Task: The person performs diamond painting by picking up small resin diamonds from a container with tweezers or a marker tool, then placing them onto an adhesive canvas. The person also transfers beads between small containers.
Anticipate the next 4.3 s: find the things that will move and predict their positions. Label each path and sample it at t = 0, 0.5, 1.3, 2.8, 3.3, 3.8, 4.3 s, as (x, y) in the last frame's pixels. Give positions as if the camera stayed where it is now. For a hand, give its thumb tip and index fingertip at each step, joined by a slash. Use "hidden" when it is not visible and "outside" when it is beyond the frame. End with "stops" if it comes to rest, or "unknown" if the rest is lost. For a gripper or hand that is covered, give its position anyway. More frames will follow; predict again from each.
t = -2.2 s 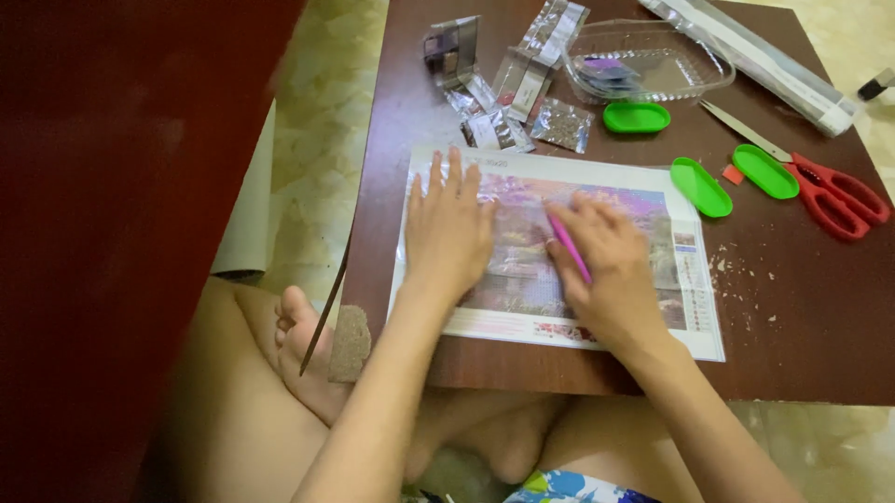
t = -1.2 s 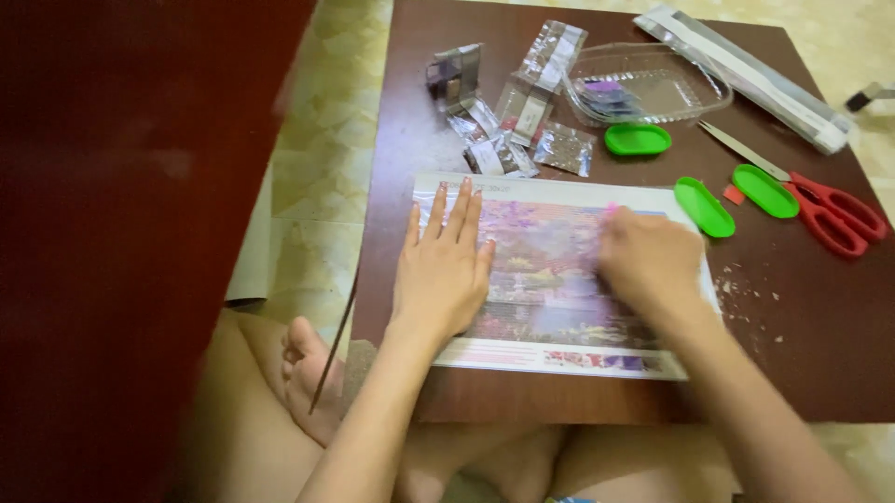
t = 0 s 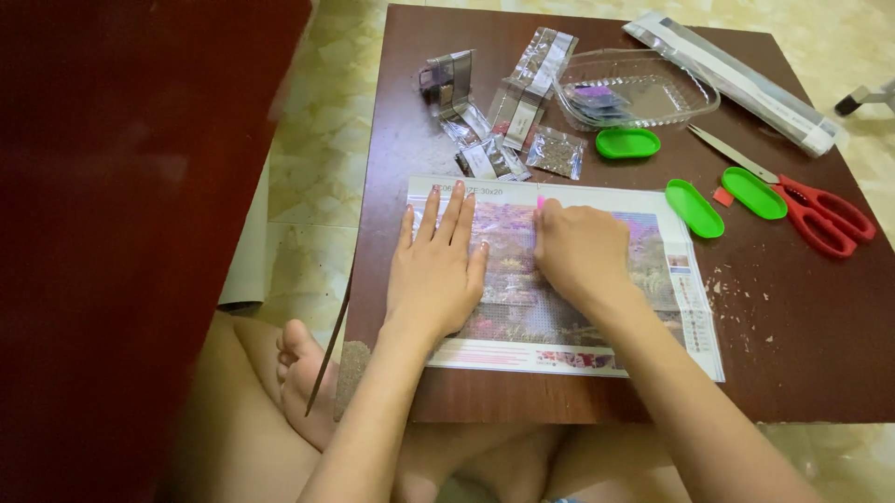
pink diamond painting pen: (540, 218) (655, 224) (475, 196) (552, 201) (436, 216) (422, 215) (452, 214)
left hand: (484, 244)/(469, 200) (480, 244)/(462, 193) (420, 225)/(408, 182) (426, 227)/(414, 186) (400, 220)/(380, 186) (405, 223)/(373, 186) (400, 223)/(372, 188)
right hand: (542, 219)/(557, 227) (657, 222)/(672, 243) (475, 200)/(492, 207) (549, 197)/(564, 212) (434, 215)/(453, 227) (415, 215)/(440, 226) (447, 213)/(469, 233)

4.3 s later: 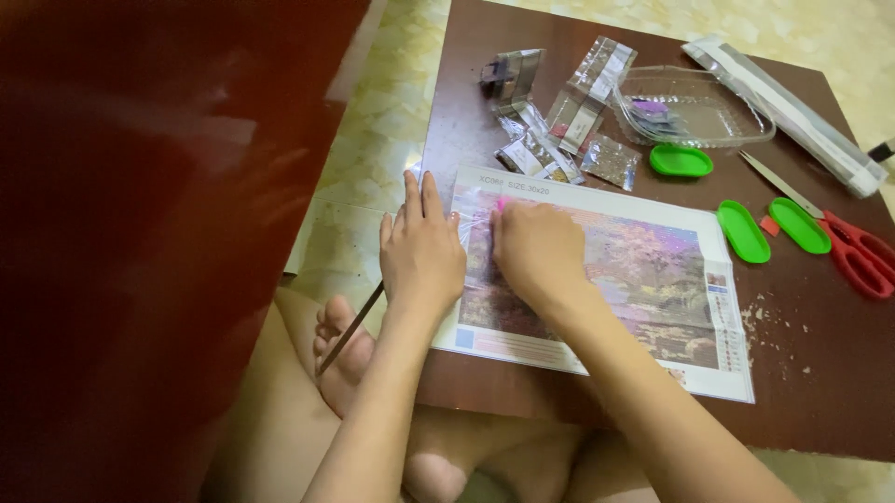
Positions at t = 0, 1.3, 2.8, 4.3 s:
pink diamond painting pen: (501, 214) (702, 239) (678, 219) (659, 215)
left hand: (450, 216)/(426, 178) (625, 268)/(626, 211) (618, 276)/(605, 214) (562, 247)/(533, 206)
right hand: (498, 212)/(514, 234) (706, 230)/(720, 252) (634, 251)/(636, 218) (634, 245)/(624, 219)

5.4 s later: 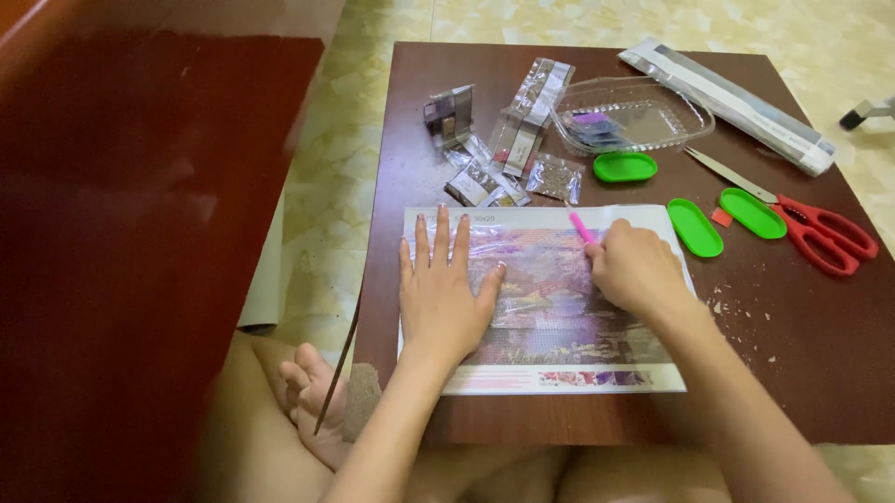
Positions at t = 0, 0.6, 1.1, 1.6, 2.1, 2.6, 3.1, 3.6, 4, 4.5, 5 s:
pink diamond painting pen: (585, 233) (508, 195) (496, 208) (482, 207) (479, 209) (485, 208) (483, 210) (472, 208) stops
left hand: (503, 267)/(464, 221) (499, 265)/(463, 220) (491, 269)/(461, 217) (486, 276)/(463, 213) (488, 268)/(462, 213) (486, 269)/(462, 213) (483, 267)/(458, 211) (479, 265)/(444, 209) (477, 262)/(445, 209) (469, 263)/(429, 204) (461, 269)/(421, 206)
right hand: (591, 249)/(613, 254) (493, 204)/(497, 206) (481, 215)/(489, 223) (467, 217)/(472, 217) (466, 219)/(470, 223) (471, 216)/(476, 220) (468, 214)/(474, 219) (458, 215)/(459, 218) (450, 220)/(454, 221) stops

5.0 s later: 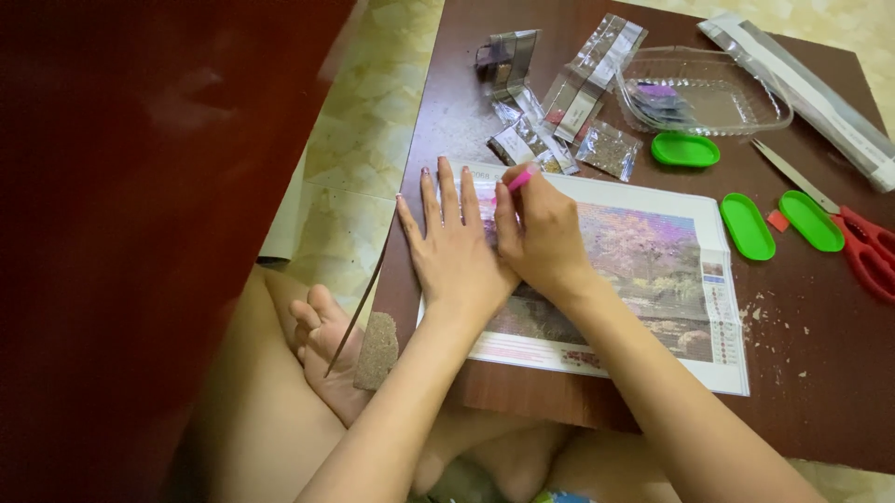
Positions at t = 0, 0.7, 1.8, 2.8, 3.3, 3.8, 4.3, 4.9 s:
pink diamond painting pen: (519, 180) (509, 153) (490, 166) (495, 159) (496, 157) (493, 158) (481, 164) (495, 160)
left hand: (496, 245)/(465, 171) (505, 237)/(454, 172) (514, 233)/(458, 175) stops
right hand: (500, 187)/(501, 186) (487, 160)/(490, 162) (477, 181)/(480, 186) (479, 169)/(481, 174) (481, 168)/(483, 173) (478, 166)/(479, 171) (466, 173)/(471, 178) (476, 166)/(478, 164)

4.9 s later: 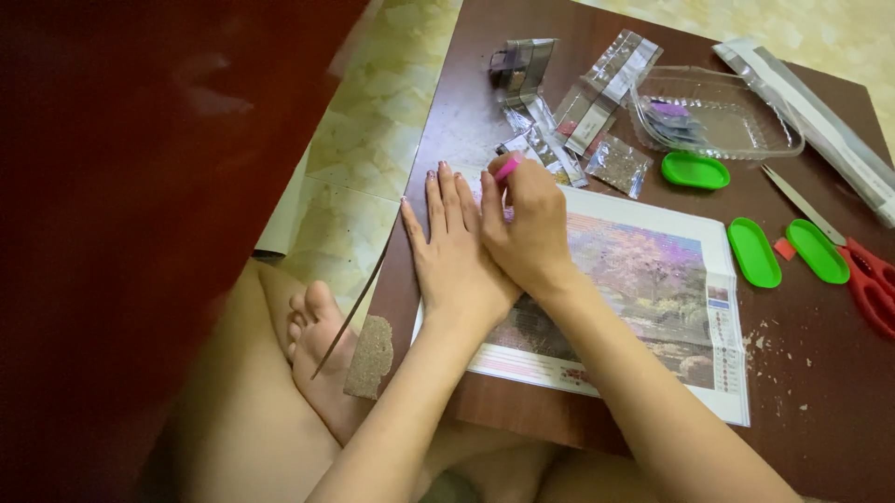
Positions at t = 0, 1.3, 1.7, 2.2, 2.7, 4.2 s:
pink diamond painting pen: (505, 169) (603, 179) (515, 188) (525, 178) (531, 179) (747, 244)
left hand: (517, 240)/(466, 178) (487, 207)/(445, 166) (487, 234)/(465, 178) (488, 235)/(458, 180) (487, 239)/(455, 178) (666, 317)/(643, 255)
right hand: (485, 174)/(487, 172) (581, 171)/(563, 186) (495, 187)/(503, 191) (503, 175)/(506, 180) (510, 178)/(512, 181) (721, 233)/(720, 238)

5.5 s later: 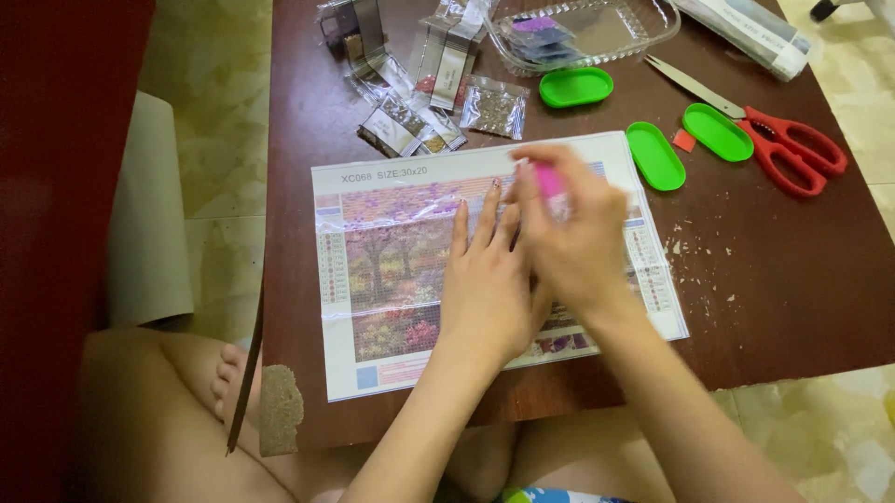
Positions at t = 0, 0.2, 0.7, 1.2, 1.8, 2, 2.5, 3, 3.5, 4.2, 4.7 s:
pink diamond painting pen: (551, 189) (504, 215) (506, 215) (507, 214) (502, 234) (502, 243) (567, 210) (529, 183) stops
clear plastic container: (583, 28) (583, 28) (583, 28) (583, 28) (583, 28) (583, 28) (583, 28) (583, 28) (565, 32) (538, 45) (542, 53)
stack of purple and dark bead packets: (540, 39) (540, 39) (540, 39) (540, 39) (540, 39) (540, 39) (540, 39) (540, 39) (543, 58) (535, 51) (513, 27)
left hand: (550, 276)/(536, 217) (547, 280)/(535, 219) (546, 281)/(533, 221) (546, 279)/(535, 222) (542, 284)/(537, 220) (530, 282)/(542, 217) (562, 268)/(547, 201) (558, 104)/(547, 39) (531, 78)/(530, 77) (528, 92)/(517, 54) (496, 9)/(495, 14)
right hand: (523, 172)/(505, 161) (483, 200)/(468, 196) (487, 202)/(469, 201) (489, 201)/(470, 199) (481, 231)/(472, 214) (486, 253)/(473, 228) (561, 201)/(544, 179) (590, 242)/(553, 172) (615, 63)/(595, 52) (570, 31)/(563, 31) (551, 60)/(544, 12)

